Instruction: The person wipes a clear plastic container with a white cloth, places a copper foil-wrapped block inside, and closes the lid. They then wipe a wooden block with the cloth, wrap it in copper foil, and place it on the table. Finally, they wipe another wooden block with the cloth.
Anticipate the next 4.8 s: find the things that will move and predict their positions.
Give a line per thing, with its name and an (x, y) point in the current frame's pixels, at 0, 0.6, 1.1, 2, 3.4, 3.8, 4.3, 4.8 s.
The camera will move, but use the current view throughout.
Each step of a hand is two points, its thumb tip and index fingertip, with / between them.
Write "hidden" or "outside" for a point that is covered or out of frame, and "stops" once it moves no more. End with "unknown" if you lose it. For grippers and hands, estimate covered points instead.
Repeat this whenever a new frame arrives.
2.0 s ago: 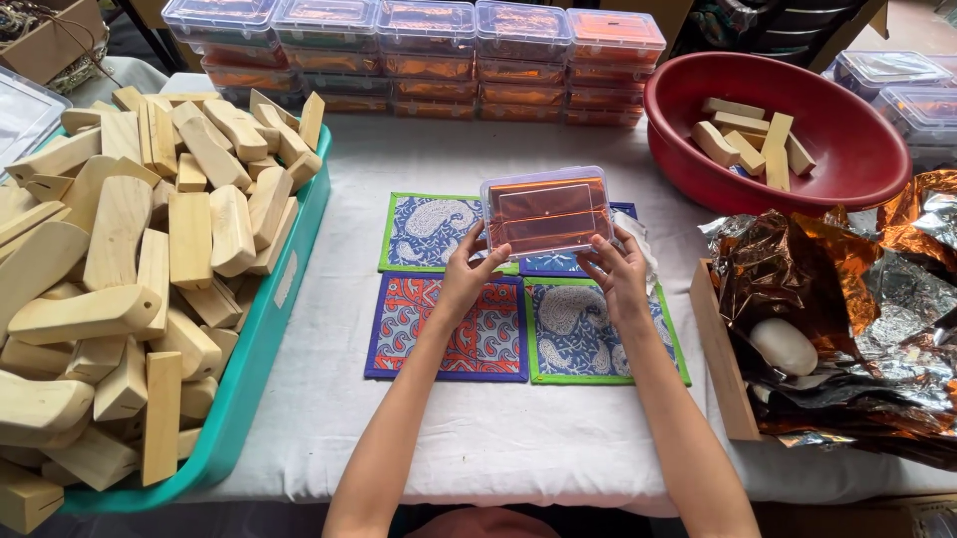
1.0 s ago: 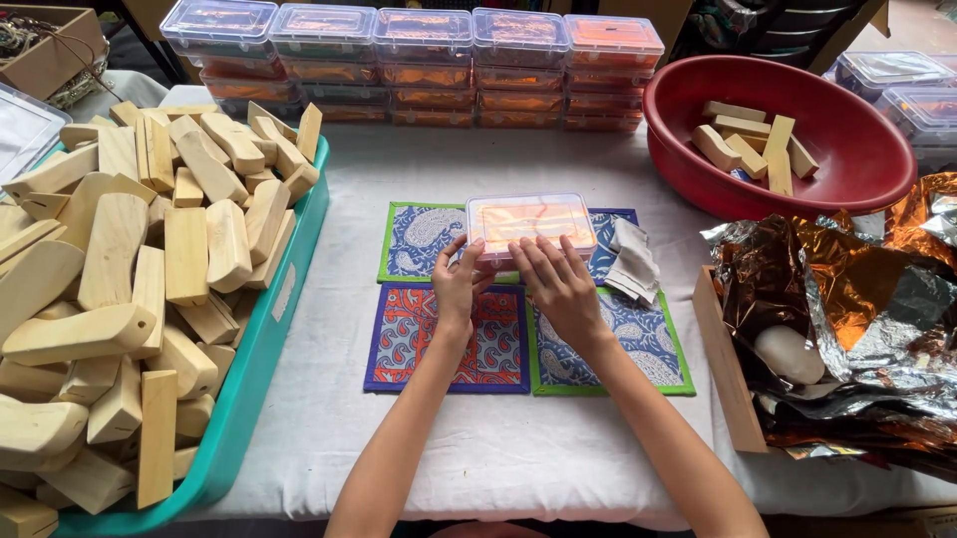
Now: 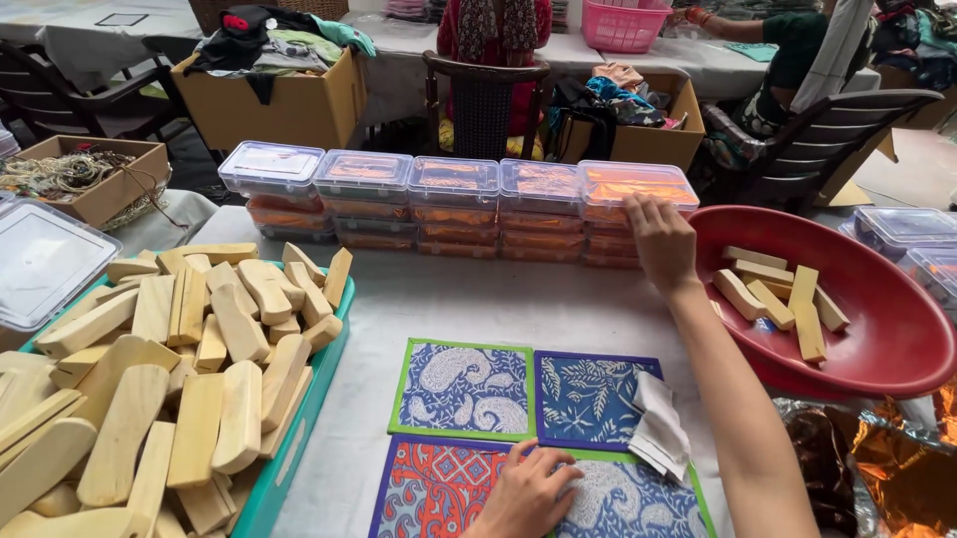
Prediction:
clear plastic container with copper foil contents: (637, 188) (647, 166) stops
white cloth: (658, 427) (658, 427) (658, 427) (658, 427) (550, 455) (562, 441) (568, 444) (587, 454)
left hand: (576, 494)/(575, 478) (575, 489)/(572, 493) (576, 492)/(571, 497) (573, 472)/(575, 463) (547, 436)/(541, 418) (538, 436)/(528, 422) (558, 461)/(546, 457) (541, 427)/(535, 433)
right hand: (634, 215)/(629, 197) (650, 186)/(646, 176) (652, 192)/(647, 180) (595, 291)/(619, 275) (568, 465)/(569, 406) (594, 443)/(587, 418) (575, 476)/(570, 451) (612, 441)/(606, 427)

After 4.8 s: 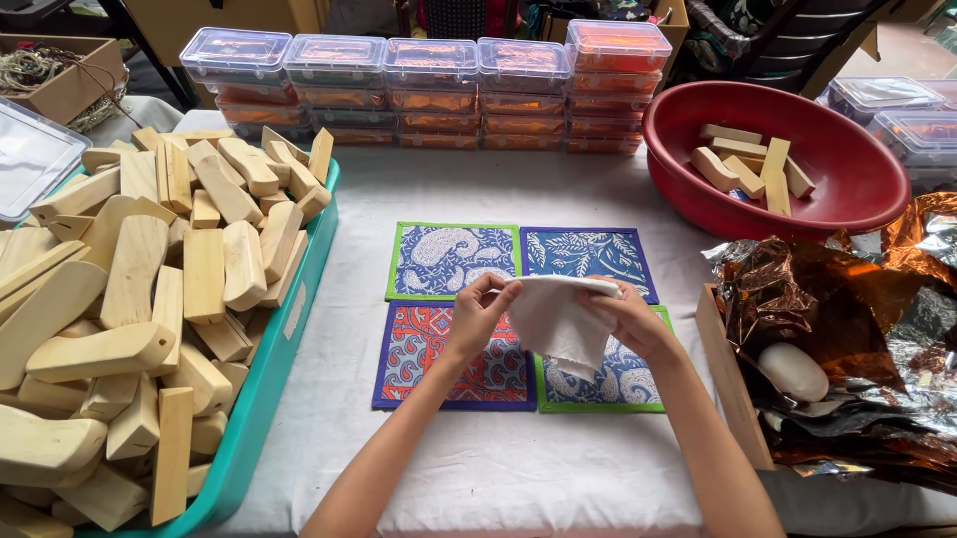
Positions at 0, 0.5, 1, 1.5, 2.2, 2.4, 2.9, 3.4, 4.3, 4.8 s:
white cloth: (562, 318) (555, 314) (547, 329) (548, 316) (546, 338) (541, 347) (547, 344) (551, 341) (553, 337) (512, 263)
small rectangular wooden block: (778, 193) (778, 193) (778, 193) (778, 193) (778, 193) (778, 193) (778, 193) (778, 193) (656, 208) (571, 218)
small rectangular wooden block: (745, 176) (745, 176) (745, 176) (745, 176) (745, 176) (745, 176) (745, 176) (737, 174) (738, 143) (580, 151)
left hand: (518, 289)/(513, 299) (555, 308)/(559, 294) (535, 310)/(522, 284) (554, 325)/(548, 297) (549, 359)/(549, 338) (544, 369)/(544, 347) (546, 362)/(548, 342) (549, 357)/(551, 339) (552, 339)/(554, 326) (531, 291)/(498, 253)
right hand: (584, 296)/(578, 287) (566, 281)/(556, 302) (534, 286)/(541, 251) (693, 131)/(715, 107) (744, 217)/(757, 181) (729, 213)/(747, 190) (765, 208)/(752, 193) (732, 207)/(727, 202) (752, 195)/(749, 170) (590, 229)/(566, 203)

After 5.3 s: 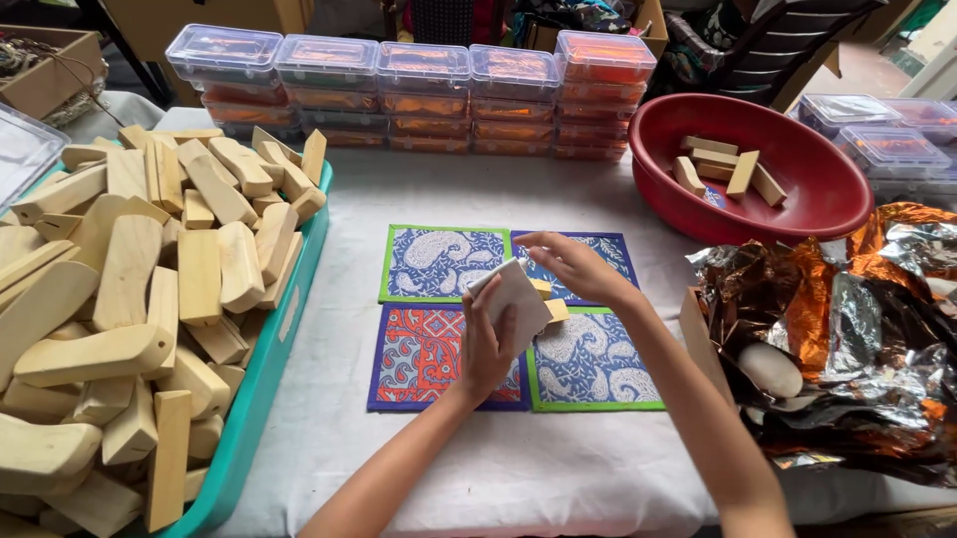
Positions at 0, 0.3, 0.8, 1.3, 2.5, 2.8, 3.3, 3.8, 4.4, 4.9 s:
white cloth: (511, 303) (530, 307) (526, 292) (554, 285) (562, 306) (551, 293) (534, 283) (531, 285) (539, 283) (538, 317)
small rectangular wooden block: (553, 311) (551, 308) (547, 304) (543, 300) (552, 294) (538, 281) (550, 299) (546, 287) (559, 295) (528, 279)
left hand: (511, 310)/(493, 278) (521, 316)/(488, 273) (496, 287)/(478, 270) (547, 343)/(538, 290) (533, 313)/(522, 288) (526, 306)/(510, 285) (556, 346)/(536, 284) (538, 331)/(564, 317) (548, 351)/(571, 331) (543, 329)/(516, 267)
right hand: (531, 275)/(515, 251) (532, 306)/(530, 265) (508, 334)/(509, 295) (556, 273)/(541, 272) (589, 261)/(553, 276) (571, 266)/(553, 253) (562, 267)/(541, 257) (566, 279)/(552, 268) (584, 263)/(552, 262) (534, 284)/(525, 270)

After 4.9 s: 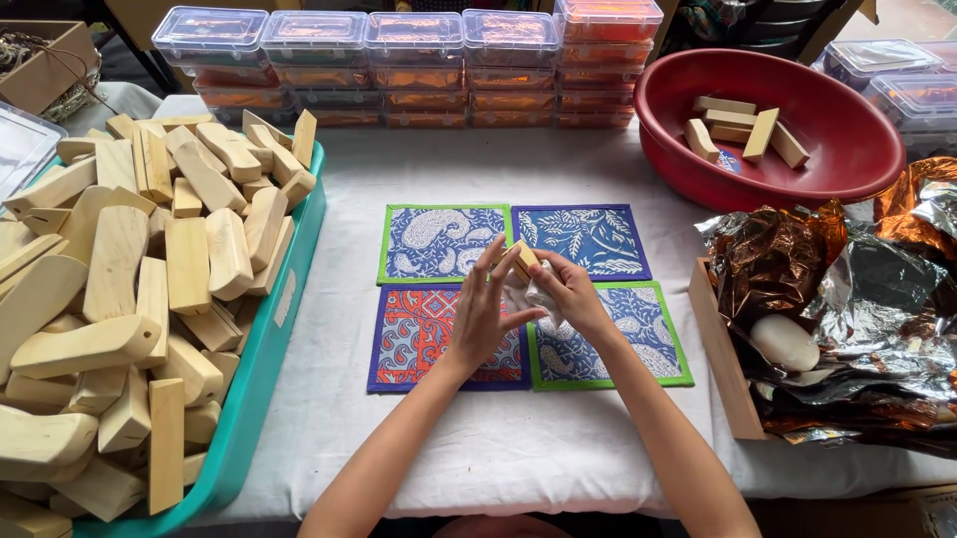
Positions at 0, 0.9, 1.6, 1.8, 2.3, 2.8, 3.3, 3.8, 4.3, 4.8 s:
white cloth: (541, 299) (549, 281) (535, 302) (549, 304) (550, 282) (563, 286) (603, 239) (576, 256) (535, 284) (586, 257)
small rectangular wooden block: (525, 262) (537, 277) (497, 270) (510, 272) (547, 280) (528, 257) (528, 290) stops
small rectangular wooden block: (507, 259) (507, 259) (507, 259) (507, 259) (507, 259) (493, 257) (510, 224) (576, 298) (502, 256) (570, 297)
left hand: (545, 313)/(514, 248) (535, 308)/(519, 286) (522, 304)/(470, 234) (522, 291)/(491, 242) (552, 323)/(538, 268) (509, 276)/(480, 230) (489, 251)/(476, 228) (576, 319)/(570, 287) (531, 292)/(480, 218) (566, 310)/(557, 298)
right hand: (536, 265)/(528, 249) (570, 244)/(548, 237) (517, 279)/(513, 255) (536, 268)/(525, 262) (572, 248)/(553, 245) (560, 253)/(550, 244) (633, 227)/(613, 212) (602, 236)/(598, 223) (533, 266)/(526, 243) (605, 233)/(589, 229)

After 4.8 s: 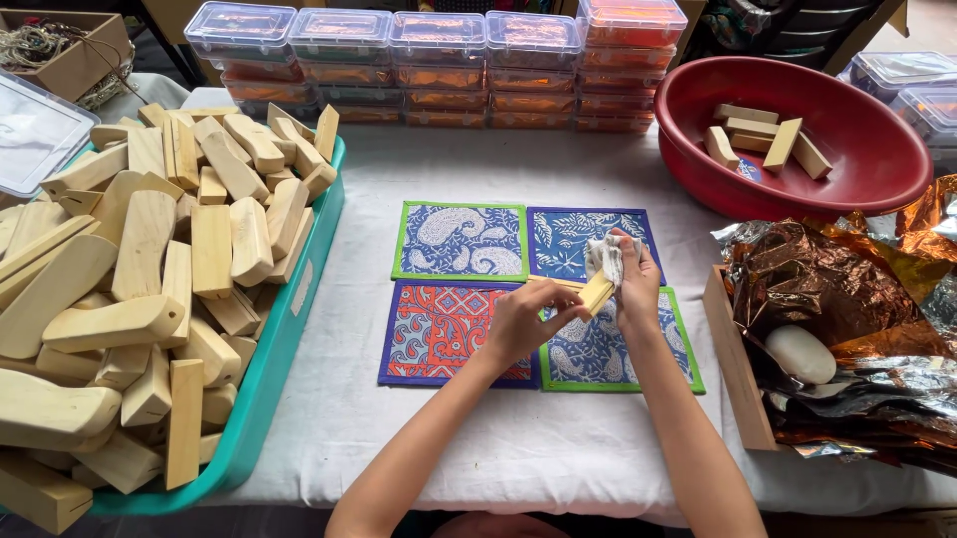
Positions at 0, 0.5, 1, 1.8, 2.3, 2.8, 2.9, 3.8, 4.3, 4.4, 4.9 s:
white cloth: (606, 260) (552, 286) (610, 260) (567, 273) (553, 288) (582, 273) (596, 253) (456, 230) (386, 247) (380, 264) (380, 264)
small rectangular wooden block: (595, 293) (537, 244) (589, 288) (570, 282) (536, 254) (539, 266) (547, 280) (560, 303) (558, 300) (557, 300) (561, 308)
left hand: (583, 311)/(575, 299) (556, 291)/(509, 220) (577, 311)/(574, 274) (587, 331)/(547, 238) (567, 310)/(526, 232) (561, 306)/(519, 233) (564, 326)/(538, 247) (449, 231)/(444, 221) (412, 232)/(355, 229) (445, 230)/(399, 215) (561, 304)/(547, 267)
right hand: (625, 236)/(609, 232) (563, 256)/(544, 253) (618, 236)/(606, 231) (579, 248)/(558, 243) (561, 257)/(543, 261) (571, 260)/(565, 253) (594, 248)/(589, 240) (572, 261)/(561, 229) (536, 283)/(550, 250) (533, 288)/(544, 257) (559, 279)/(552, 264)

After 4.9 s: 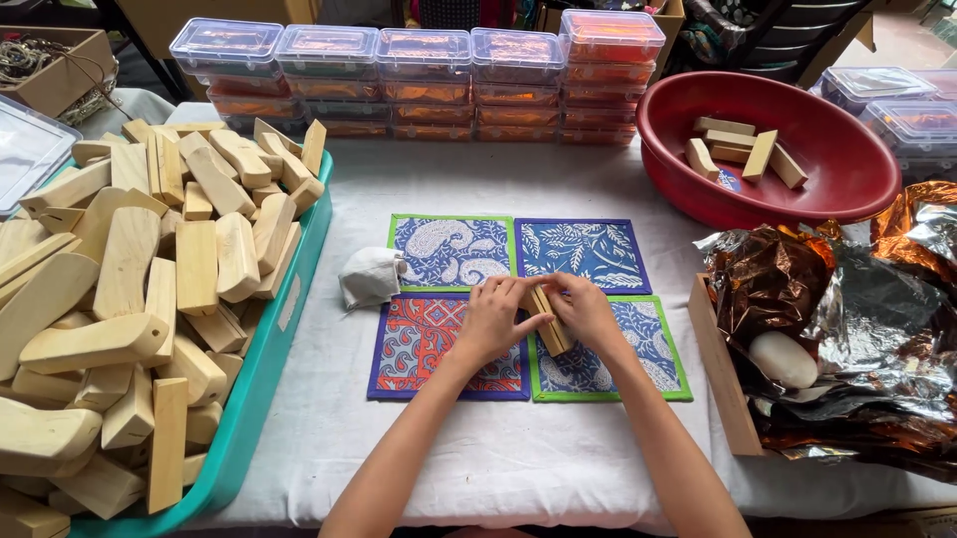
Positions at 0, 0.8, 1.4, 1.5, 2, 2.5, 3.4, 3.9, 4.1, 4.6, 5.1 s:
small rectangular wooden block: (528, 300) (519, 297) (514, 299) (516, 301) (550, 277) (553, 276) (553, 304) (550, 314) (552, 315) (560, 315) (550, 311)
small rectangular wooden block: (550, 320) (536, 301) (543, 293) (544, 292) (564, 275) (561, 276) (548, 289) (546, 300) stops
left hand: (551, 315)/(535, 279) (537, 303)/(533, 263) (526, 292)/(525, 250) (530, 294)/(529, 253) (549, 305)/(532, 272) (546, 305)/(534, 272) (518, 312)/(521, 282) (520, 321)/(520, 294) (522, 324)/(522, 294) (526, 321)/(521, 290) (525, 306)/(518, 295)
right hand: (548, 291)/(541, 275) (543, 292)/(538, 271) (542, 283)/(534, 269) (542, 284)/(533, 268) (561, 269)/(559, 249) (563, 270)/(556, 251) (566, 314)/(561, 282) (565, 330)/(555, 295) (566, 329)/(555, 295) (576, 296)/(581, 257) (787, 284)/(819, 254)

